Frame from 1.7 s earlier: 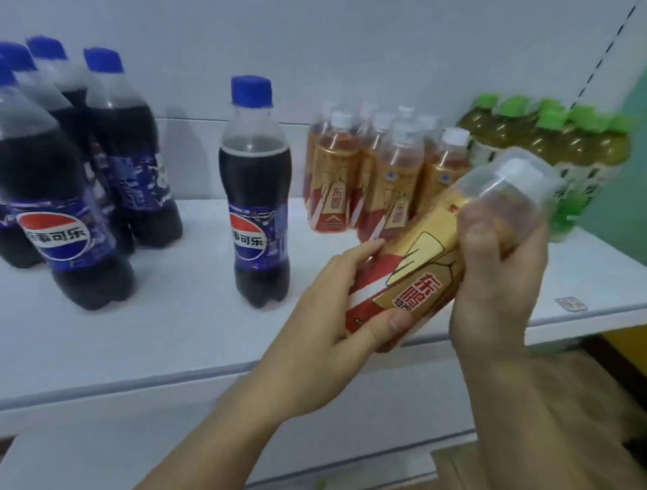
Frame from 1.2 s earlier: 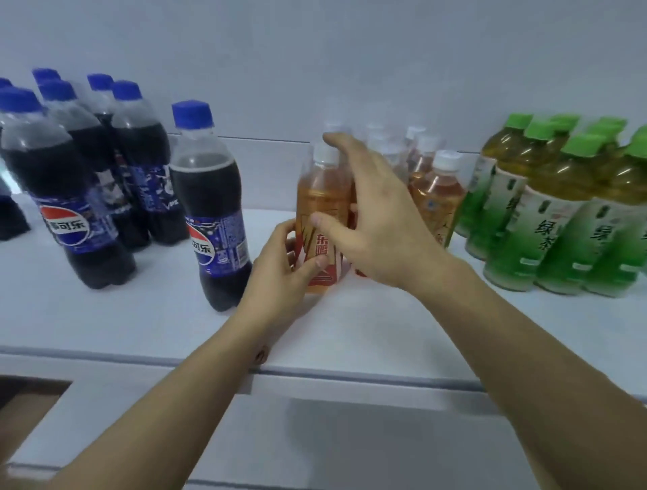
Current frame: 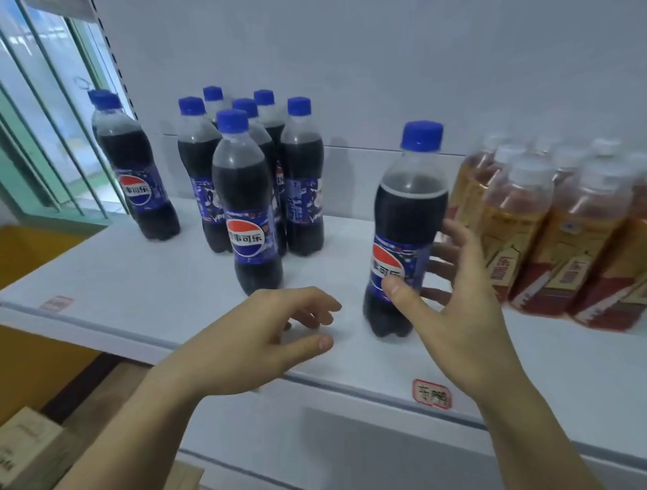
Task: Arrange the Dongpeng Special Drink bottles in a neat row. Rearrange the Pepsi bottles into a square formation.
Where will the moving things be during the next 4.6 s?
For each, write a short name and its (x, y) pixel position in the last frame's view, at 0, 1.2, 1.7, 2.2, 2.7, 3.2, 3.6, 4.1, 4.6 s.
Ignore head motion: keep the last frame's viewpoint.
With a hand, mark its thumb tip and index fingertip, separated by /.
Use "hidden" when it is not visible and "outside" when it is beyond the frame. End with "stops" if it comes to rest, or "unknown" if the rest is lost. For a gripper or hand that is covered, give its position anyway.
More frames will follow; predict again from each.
Pepsi bottle: (404, 232) (108, 223) (91, 133) (150, 144) (161, 148) (148, 146) stops
Pepsi bottle: (215, 106) (215, 106) (215, 106) (215, 106) (215, 106) (189, 148) (184, 147) (174, 147) (174, 147)
Pepsi bottle: (270, 121) (270, 121) (270, 121) (270, 121) (270, 121) (270, 121) (270, 121) (267, 145) (263, 146)
left hand: (331, 334)/(342, 310) (138, 293)/(157, 232) (88, 175)/(91, 163) (135, 218)/(141, 215) (139, 223)/(142, 218) stops
right hand: (389, 285)/(431, 218) (93, 163)/(124, 156) (93, 64)/(115, 57) (162, 99)/(169, 91) (175, 107)/(186, 95) (195, 103)/(208, 93) (210, 109)/(208, 103) (252, 117)/(262, 110) (249, 113)/(254, 107)

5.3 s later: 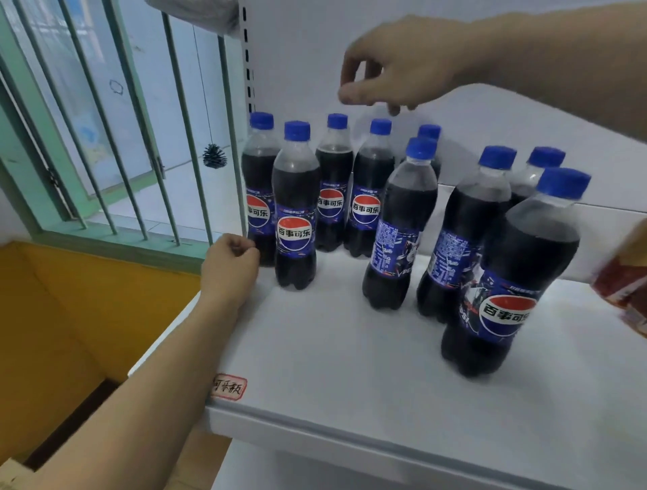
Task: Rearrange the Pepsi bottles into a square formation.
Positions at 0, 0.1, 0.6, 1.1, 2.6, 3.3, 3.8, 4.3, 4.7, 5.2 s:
Pepsi bottle: (259, 190) (259, 190) (253, 186) (254, 183) (319, 194) (320, 195) (327, 195) (324, 151) stops
Pepsi bottle: (295, 207) (295, 207) (319, 201) (369, 203) stops
Pepsi bottle: (401, 225) (401, 225) (401, 225) (401, 225) (395, 224) (411, 207) (414, 212) (417, 207) stops
Pepsi bottle: (514, 275) (514, 275) (514, 275) (514, 275) (514, 275) (514, 275) (514, 275) (514, 275) (513, 276) (510, 298)
left hand: (252, 250)/(254, 245) (238, 228)/(236, 219) (270, 259)/(266, 223) (280, 259)/(269, 218) (316, 259)/(317, 221) (318, 271)/(314, 222) (324, 271)/(317, 221) (320, 251)/(305, 214) (297, 232)/(287, 247) (450, 381)/(453, 287)
right hand: (337, 93)/(348, 84) (294, 102)/(310, 99) (305, 144)/(320, 140) (248, 87)/(270, 87) (408, 187)/(392, 173) (398, 145)/(438, 156) (406, 139)/(444, 149) (458, 66)/(480, 69) (531, 254)/(563, 228) (441, 307)/(480, 280)

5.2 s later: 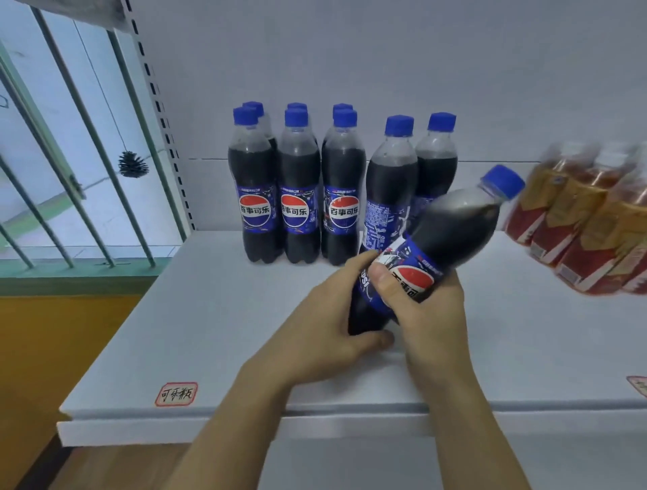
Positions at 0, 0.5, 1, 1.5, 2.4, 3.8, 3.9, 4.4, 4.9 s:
Pepsi bottle: (430, 253) (255, 187) (247, 198) (257, 203) (236, 197) (251, 201) (246, 204) stops
Pepsi bottle: (389, 192) (389, 192) (389, 192) (389, 192) (314, 226) (299, 204) stops
Pepsi bottle: (435, 172) (435, 172) (435, 172) (435, 172) (435, 172) (435, 172) (435, 172) (435, 172) (424, 192)
left hand: (391, 337)/(382, 253) (257, 272)/(245, 225) (268, 272)/(244, 226) (268, 276)/(245, 230) (266, 293)/(272, 257) (267, 276)/(244, 231) (258, 266)/(228, 235) (412, 292)/(396, 224) (425, 249)/(410, 225)
right hand: (369, 270)/(401, 241) (227, 220)/(247, 175) (231, 225)/(261, 182) (282, 218)/(288, 203) (298, 252)/(312, 206) (289, 241)/(321, 192) (300, 222)/(331, 187) (452, 209)/(469, 193) (424, 226)/(418, 189)

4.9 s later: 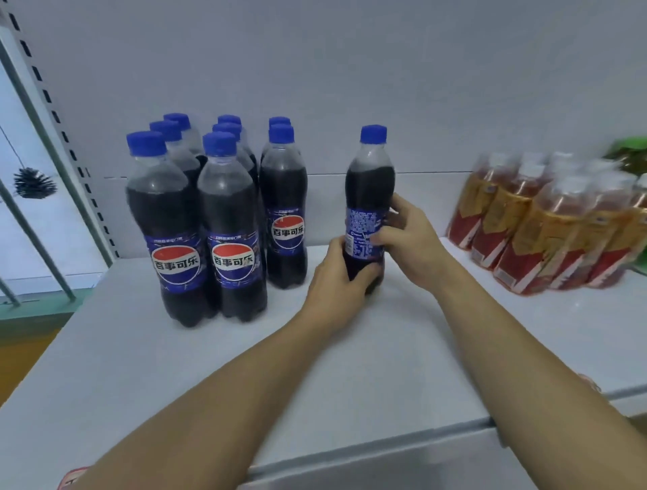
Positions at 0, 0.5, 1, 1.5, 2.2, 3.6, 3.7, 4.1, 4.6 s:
Pepsi bottle: (169, 230) (169, 230) (169, 230) (169, 230) (178, 229) stops
Pepsi bottle: (368, 209) (382, 212) (366, 201) (297, 213) (293, 225) (299, 228) stops
left hand: (374, 264)/(357, 240) (378, 266)/(373, 241) (366, 262)/(339, 229) (103, 224)/(119, 229) (206, 318)/(182, 241) (163, 223)/(197, 237) (163, 226)/(197, 238) (156, 226)/(189, 235) (158, 225)/(195, 238)
right hand: (371, 241)/(363, 203) (390, 198)/(373, 187) (372, 202)/(375, 168) (281, 242)/(308, 168) (276, 303)/(301, 220) (309, 208)/(274, 229) (309, 209)/(275, 229) (311, 211)/(278, 229) (312, 213)/(282, 231)

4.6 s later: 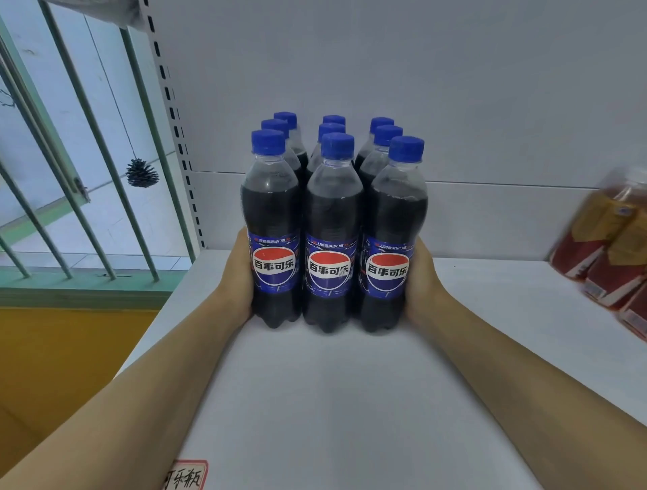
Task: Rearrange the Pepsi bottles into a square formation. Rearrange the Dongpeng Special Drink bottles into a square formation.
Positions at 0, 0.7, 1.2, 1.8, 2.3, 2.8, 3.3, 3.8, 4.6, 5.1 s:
Pepsi bottle: (331, 233) (333, 232) (333, 232) (335, 228) (334, 230) (332, 231) (331, 233) (335, 247) stops
left hand: (250, 222)/(285, 239) (254, 223)/(283, 237) (253, 225)/(290, 239) (255, 222)/(292, 235) (254, 227)/(288, 242) (243, 218)/(278, 219) (253, 216)/(283, 236) (269, 350)/(295, 376) (640, 242)/(641, 253) (635, 235)/outside
right hand: (402, 222)/(372, 240) (405, 222)/(372, 238) (406, 227)/(367, 237) (409, 229)/(372, 238) (403, 231)/(373, 241) (428, 218)/(397, 214) (400, 221)/(367, 239) (471, 275)/(462, 246) outside outside

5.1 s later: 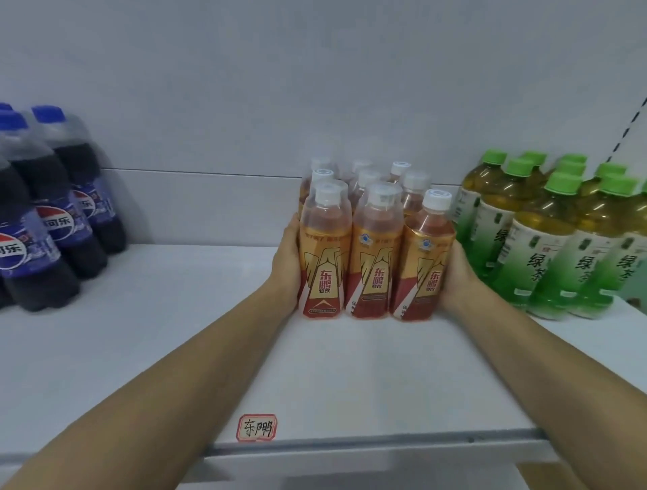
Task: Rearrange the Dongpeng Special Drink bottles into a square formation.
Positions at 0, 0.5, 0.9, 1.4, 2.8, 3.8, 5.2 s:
Dongpeng drink bottle: (325, 253) (249, 252) (225, 252) (219, 251) stops
Dongpeng drink bottle: (375, 252) (301, 251) (277, 251) (274, 251) (267, 251) (270, 250) (263, 257)
Dongpeng drink bottle: (424, 257) (353, 254) (332, 254) (328, 255) (324, 255) (332, 251) (313, 280)
bunch of Dongpeng drink bottles: (362, 185) (294, 178) (274, 178) (275, 176) (263, 176) (267, 176) (252, 182)
left hand: (301, 218)/(334, 230) (229, 216)/(266, 226) (208, 217)/(239, 228) (202, 210)/(238, 219) (197, 221)/(239, 229) (232, 302)/(216, 251) (235, 303)/(218, 264)
right hand: (422, 223)/(391, 236) (352, 217)/(319, 229) (344, 217)/(308, 223) (360, 220)/(314, 221) (341, 225)/(313, 224) (307, 311)/(324, 237) (258, 223)/(264, 127)

